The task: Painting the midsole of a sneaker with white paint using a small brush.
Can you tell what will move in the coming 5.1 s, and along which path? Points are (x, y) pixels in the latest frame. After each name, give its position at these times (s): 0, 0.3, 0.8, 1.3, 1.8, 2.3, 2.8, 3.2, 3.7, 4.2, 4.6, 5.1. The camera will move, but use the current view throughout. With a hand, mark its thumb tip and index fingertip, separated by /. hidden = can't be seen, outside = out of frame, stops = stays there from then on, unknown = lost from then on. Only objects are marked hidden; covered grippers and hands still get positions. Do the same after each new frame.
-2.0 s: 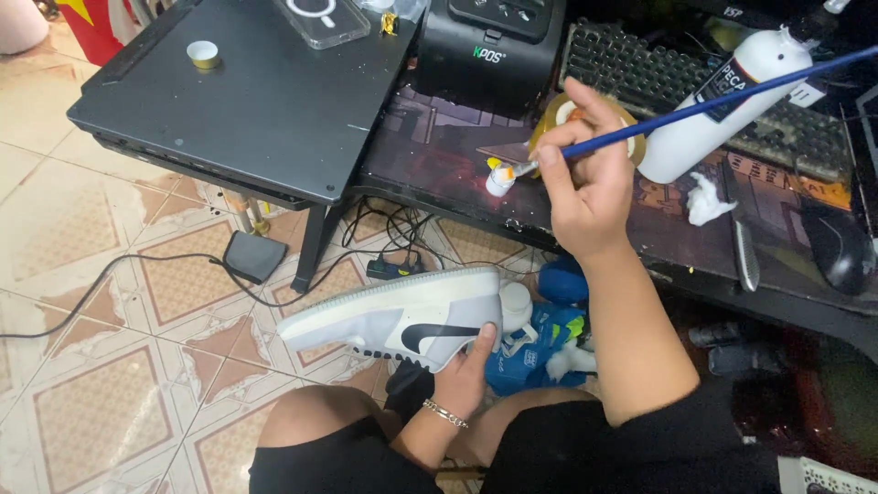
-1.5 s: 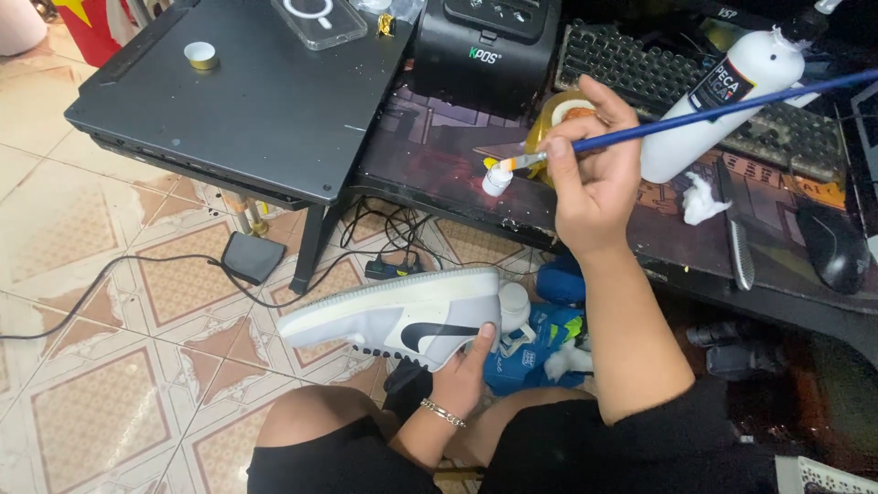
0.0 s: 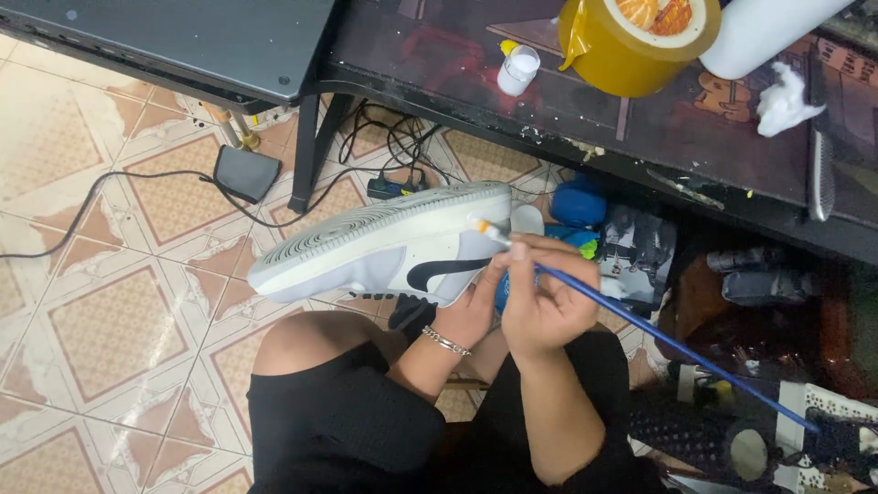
blue-handled paintbrush: (642, 325) (645, 329) (633, 333) (636, 336) (632, 340) (628, 343) (648, 330) (646, 331) (663, 328) (650, 336) (657, 321) (656, 308)
right hand: (511, 241)/(522, 254) (527, 240)/(535, 252) (500, 239)/(513, 255) (516, 242)/(529, 254) (510, 242)/(522, 258) (507, 242)/(519, 257) (531, 232)/(542, 244) (527, 236)/(536, 247) (553, 232)/(560, 247) (524, 238)/(533, 254) (529, 233)/(536, 245) (536, 227)/(542, 237)

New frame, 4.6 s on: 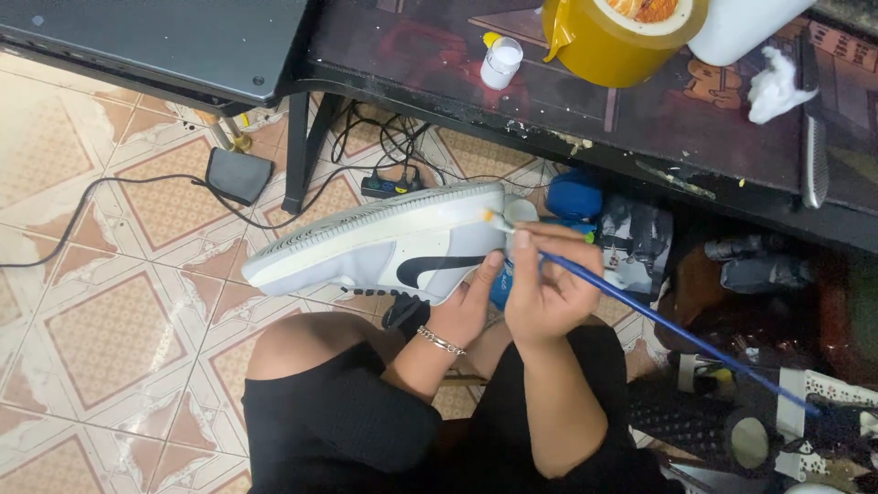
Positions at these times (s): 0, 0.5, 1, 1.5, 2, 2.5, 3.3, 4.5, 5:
grey and white Nike sneaker: (381, 247) (382, 247) (380, 245) (379, 210) (434, 236) (442, 247) (435, 250) (423, 224) (420, 227)
blue-handled paintbrush: (650, 313) (649, 300) (659, 297) (696, 301) (782, 30) outside (765, 106) (561, 306) (557, 326)
left hand: (499, 254)/(491, 225) (497, 255)/(487, 222) (495, 256)/(484, 223) (461, 241)/(453, 286) (478, 244)/(428, 261) (453, 250)/(443, 261) (428, 235)/(410, 266) (401, 235)/(404, 239) (403, 234)/(404, 246)
right hand: (519, 227)/(526, 239) (526, 221)/(533, 231) (544, 220)/(551, 234) (613, 229)/(645, 233) (620, 5)/outside (544, 20)/outside (671, 69)/(708, 91) (458, 279)/(479, 298) (438, 295)/(463, 314)

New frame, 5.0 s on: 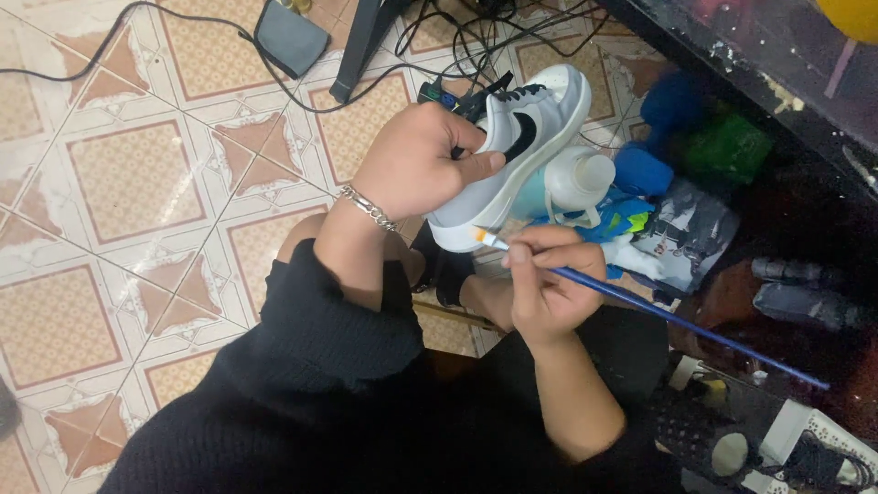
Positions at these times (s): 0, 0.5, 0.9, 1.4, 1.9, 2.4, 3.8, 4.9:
grey and white Nike sneaker: (513, 154) (508, 151) (508, 152) (508, 155) (513, 158) (515, 163) (517, 166) (541, 206)
blue-handled paintbrush: (650, 309) (644, 329) (635, 331) (647, 310) (659, 300) (672, 294) (665, 308) outside
left hand: (493, 156)/(487, 170) (490, 157)/(486, 166) (489, 158)/(489, 162) (493, 163)/(487, 168) (492, 163)/(490, 170) (493, 167)/(492, 174) (487, 165)/(493, 167) (542, 212)/(534, 205)
right hand: (517, 237)/(540, 265) (507, 238)/(526, 269) (494, 244)/(515, 275) (516, 231)/(531, 259) (540, 221)/(554, 249) (553, 226)/(568, 251) (520, 236)/(543, 267) outside

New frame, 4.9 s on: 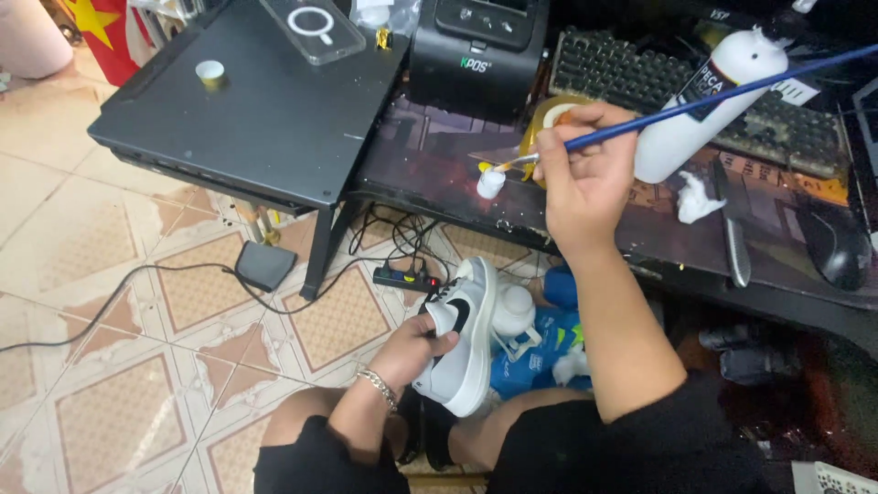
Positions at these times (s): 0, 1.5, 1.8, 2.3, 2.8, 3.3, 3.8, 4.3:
grey and white Nike sneaker: (464, 333) (459, 317) stops
blue-handled paintbrush: (686, 108) (633, 370) (581, 371) (573, 377) (576, 377) (563, 385) (573, 376) (571, 376)
left hand: (463, 338)/(460, 335) (432, 306)/(419, 333) (429, 304)/(418, 333) (427, 304)/(422, 331) (430, 306)/(422, 331) stops
right hand: (547, 128)/(578, 114) (546, 327)/(567, 347) (491, 348)/(509, 364) (478, 351)/(494, 367) (486, 345)/(499, 363) (461, 359)/(476, 376) (480, 346)/(491, 362) (473, 351)/(486, 364)

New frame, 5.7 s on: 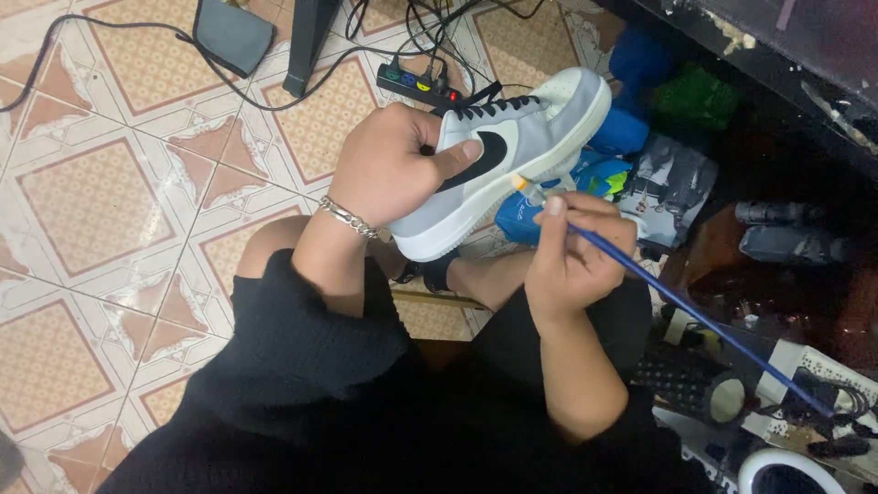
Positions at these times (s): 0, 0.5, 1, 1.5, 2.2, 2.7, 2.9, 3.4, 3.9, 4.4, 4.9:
blue-handled paintbrush: (669, 296) (658, 308) (662, 296) (668, 288) (669, 287) (667, 278) (669, 289) (664, 285) (669, 296) (668, 278) outside
left hand: (464, 150)/(453, 170) (464, 148)/(453, 171) (460, 149)/(450, 170) (451, 140)/(444, 167) (452, 142)/(445, 168) (454, 142)/(448, 168) (454, 143)/(447, 167) (455, 146)/(449, 166) (454, 146)/(448, 164) (456, 143)/(444, 170) (478, 129)/(449, 169)
right hand: (559, 195)/(562, 223) (531, 203)/(541, 228) (549, 192)/(556, 217) (540, 203)/(550, 229) (538, 199)/(546, 224) (524, 211)/(540, 236) (535, 210)/(547, 235) (522, 209)/(534, 233) (555, 193)/(559, 223) (522, 210)/(538, 234) (795, 128)/outside

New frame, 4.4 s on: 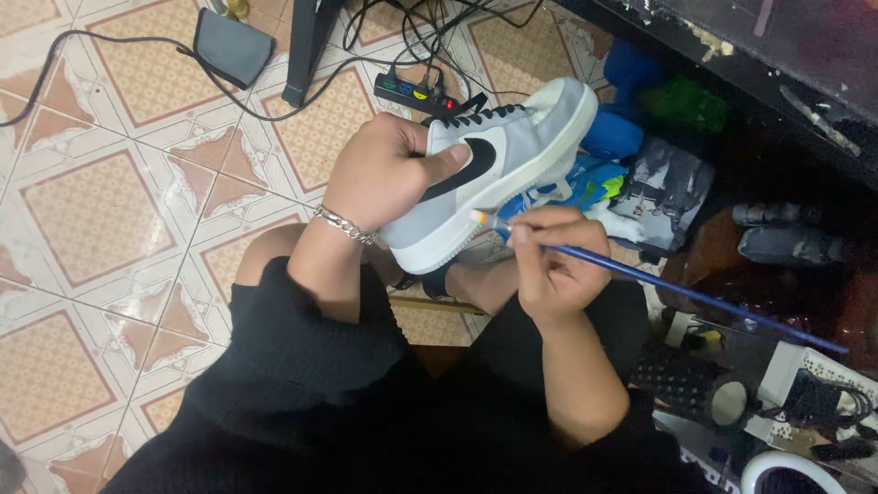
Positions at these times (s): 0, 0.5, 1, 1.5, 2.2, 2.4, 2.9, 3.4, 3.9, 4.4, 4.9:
grey and white Nike sneaker: (490, 169) (486, 152) (474, 140) (500, 170) (502, 171) (502, 170) (500, 167) (495, 157) (496, 163) stops
blue-handled paintbrush: (658, 281) outside outside outside outside outside (779, 268) (660, 264) (652, 275) (667, 272) (664, 267)
left hand: (450, 151)/(439, 178) (471, 137)/(444, 177) (468, 146)/(444, 155) (479, 143)/(461, 163) (483, 145)/(464, 179) (476, 146)/(465, 174) (475, 146)/(458, 166) (464, 138)/(448, 162) (464, 144)/(452, 166) (463, 149)/(449, 171) (466, 152)/(454, 170)
right hand: (515, 216)/(531, 239) (774, 133)/outside outside outside outside outside (659, 182)/(678, 217) (545, 205)/(562, 225) (525, 216)/(544, 242) (539, 209)/(555, 237) (526, 213)/(546, 241)

